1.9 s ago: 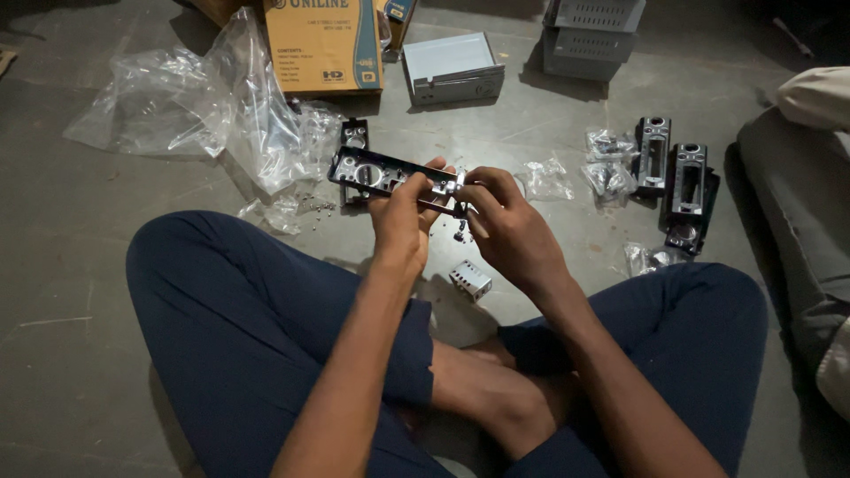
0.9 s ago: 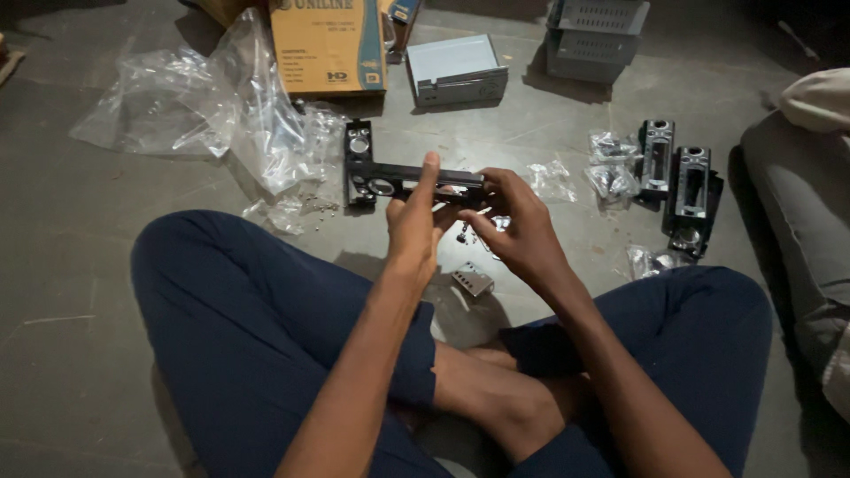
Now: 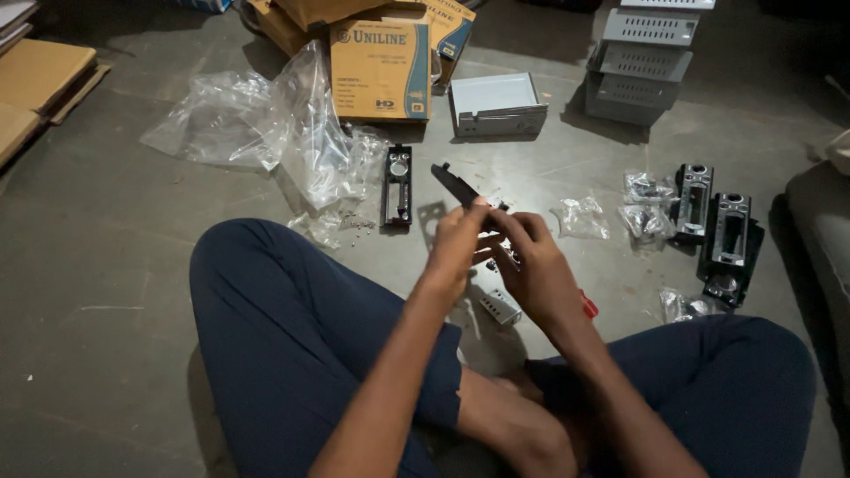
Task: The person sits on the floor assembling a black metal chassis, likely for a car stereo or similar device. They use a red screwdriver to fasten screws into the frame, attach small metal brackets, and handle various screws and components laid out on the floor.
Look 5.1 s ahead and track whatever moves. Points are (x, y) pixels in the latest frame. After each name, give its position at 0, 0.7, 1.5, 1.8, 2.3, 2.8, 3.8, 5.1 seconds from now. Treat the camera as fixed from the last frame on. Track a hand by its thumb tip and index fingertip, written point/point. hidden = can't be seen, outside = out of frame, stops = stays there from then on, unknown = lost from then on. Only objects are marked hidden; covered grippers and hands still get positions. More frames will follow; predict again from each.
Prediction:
black stereo faceplate: (465, 193) (422, 176) stops
perforated metal bracket: (499, 308) (499, 308) (499, 308) (504, 315) (507, 308) (510, 304) (477, 314) hidden
perforated metal bracket: hidden (532, 275) (539, 272) (560, 275) (550, 280) (535, 283) (486, 313) hidden
left hand: (482, 201)/(494, 215) (413, 198)/(421, 201) (482, 245)/(478, 241) (504, 304)/(477, 299) (493, 304)/(485, 302) (489, 292)/(486, 296) (475, 309)/(462, 312) (464, 275)/(453, 240)
right hand: (496, 252)/(494, 210) (535, 234)/(538, 220) (562, 259)/(548, 250) (574, 259)/(568, 249) (563, 270)/(557, 262) (552, 289)/(553, 276) (490, 314)/(491, 314) (508, 267)/(519, 261)

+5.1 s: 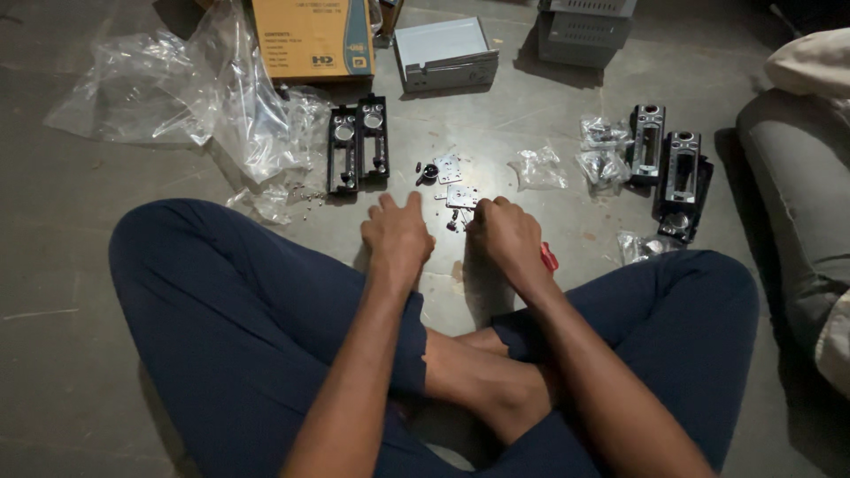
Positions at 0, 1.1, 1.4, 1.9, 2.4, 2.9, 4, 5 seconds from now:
left hand: (426, 238)/(412, 202) (421, 227)/(422, 222) (425, 229)/(426, 222) (438, 231)/(452, 212) (439, 230)/(456, 209) (435, 229)/(451, 202) (428, 228)/(430, 221) (425, 224)/(425, 218)
right hand: (472, 225)/(482, 219) (464, 217)/(468, 209) (462, 227)/(450, 218) (486, 217)/(476, 209) (479, 222)/(468, 205) (481, 229)/(464, 211) (458, 231)/(439, 219) (450, 228)/(443, 213)

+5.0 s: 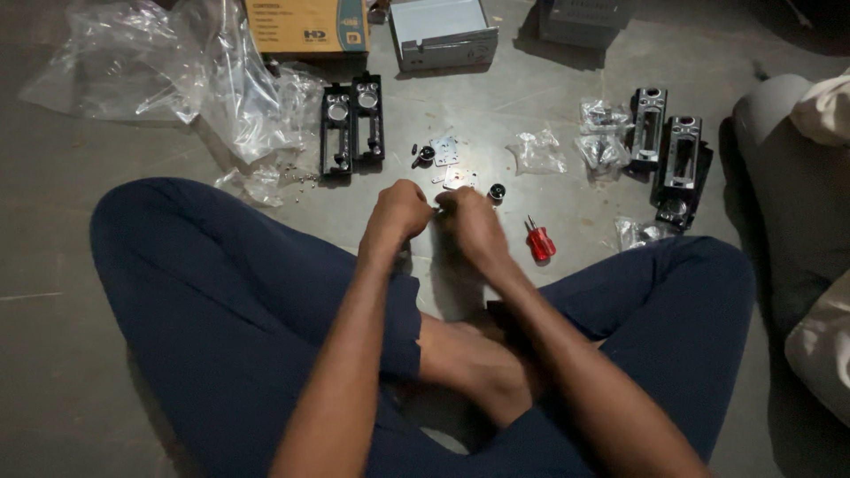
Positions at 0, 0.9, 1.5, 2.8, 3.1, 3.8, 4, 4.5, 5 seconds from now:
flat metal plate with holes: (460, 179) (460, 179) (460, 179) (460, 179) (468, 181) (469, 178) (466, 177) (463, 175) (428, 175)
left hand: (422, 207)/(421, 202) (424, 216)/(421, 206) (423, 216)/(421, 205) (435, 183)/(443, 175) (448, 183)/(454, 180) (469, 198)/(442, 160) (467, 196)/(440, 162) (464, 192)/(433, 163) (433, 194)/(395, 172)
right hand: (447, 212)/(439, 197) (504, 206)/(491, 196) (490, 213)/(482, 197) (492, 183)/(490, 180) (516, 178)/(514, 173) (505, 193)/(492, 172) (498, 190)/(485, 170) (502, 189)/(492, 174) (478, 206)/(479, 166)

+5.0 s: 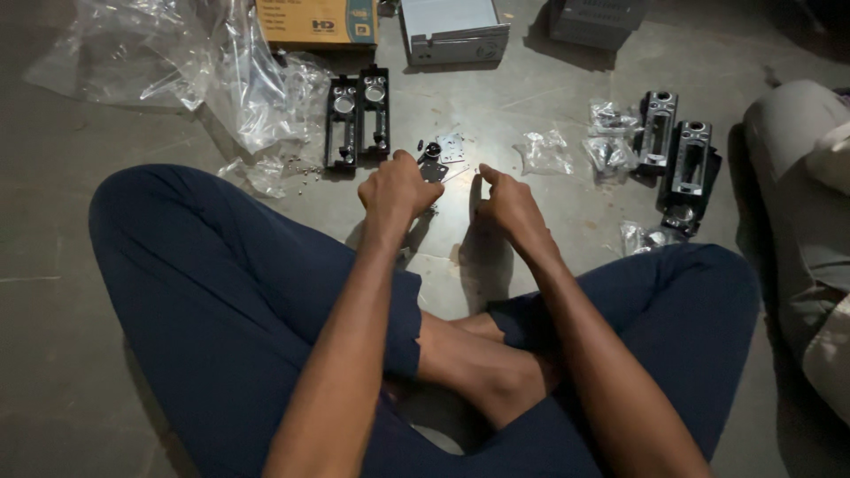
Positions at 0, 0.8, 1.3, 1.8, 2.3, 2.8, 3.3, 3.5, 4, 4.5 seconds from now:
flat metal plate with holes: (433, 171) (420, 160) (420, 160) (420, 158) (422, 160) (438, 180) (466, 138) (461, 119) (462, 123) (463, 127)
left hand: (437, 191)/(400, 167) (431, 176)/(392, 161) (432, 176)/(394, 163) (431, 176)/(395, 163) (433, 178)/(400, 165) (446, 200)/(415, 176) (474, 158)/(436, 146) (464, 141)/(440, 128) (460, 138)/(464, 135) (439, 167)/(438, 160)
right hand: (482, 204)/(485, 163) (471, 221)/(457, 188) (474, 219)/(467, 192) (462, 216)/(464, 192) (451, 236)/(442, 208) (473, 198)/(473, 192) (503, 182)/(497, 185) (511, 173)/(504, 175) stops

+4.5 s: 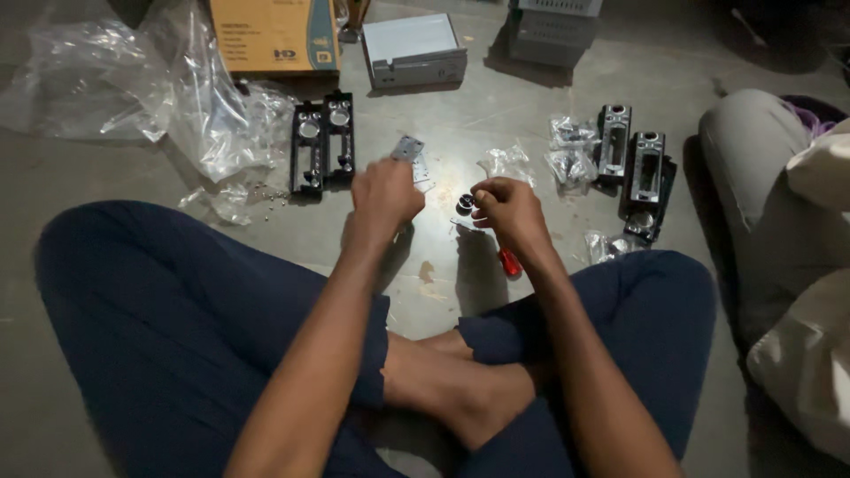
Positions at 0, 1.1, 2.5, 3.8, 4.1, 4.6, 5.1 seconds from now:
left hand: (404, 186)/(402, 179) (399, 201)/(408, 197) (422, 152)/(412, 127) (398, 225)/(405, 217) (395, 227)/(401, 220) (379, 226)/(381, 221) (389, 225)/(392, 211)
right hand: (478, 193)/(472, 193) (466, 208)/(481, 214) (477, 188)/(476, 193) (457, 201)/(456, 207) (459, 203)/(457, 205) (453, 238)/(453, 232) (484, 194)/(488, 192)

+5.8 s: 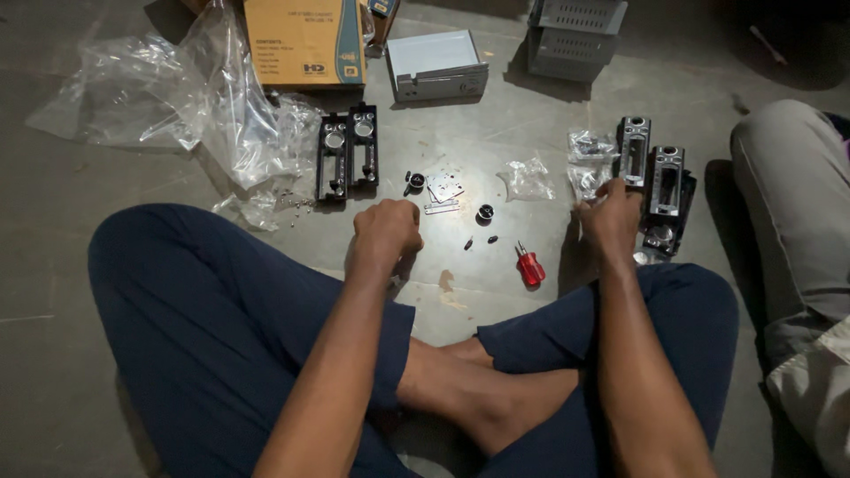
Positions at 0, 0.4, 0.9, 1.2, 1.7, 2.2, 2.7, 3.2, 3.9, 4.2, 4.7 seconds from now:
round black knob: (485, 214) (485, 214) (489, 208) (488, 205) hidden hidden hidden (418, 166) (418, 166) (418, 166) hidden
small clear bag of parts: (588, 185) (584, 181) (585, 177) (584, 183) (582, 181) (581, 184) (579, 184) (581, 182) (577, 184) (577, 183) (495, 168)
left hand: (409, 243)/(413, 231) (450, 243)/(441, 232) (523, 244)/(495, 190) (498, 219)/(485, 213) (497, 218)/(479, 224) (442, 143)/(422, 145) (437, 161)/(417, 155) (473, 226)/(475, 218) (391, 179)/(390, 169) (393, 172)/(394, 169) (457, 150)/(446, 153)
right hand: (581, 206)/(605, 194) (591, 182)/(598, 188) (594, 180)/(600, 187) (596, 183)/(599, 190) (594, 180)/(599, 190) (594, 184)/(599, 189) (594, 185)/(599, 192) (596, 181)/(597, 190) (592, 184)/(597, 188) (590, 181)/(595, 188) (520, 174)/(522, 180)

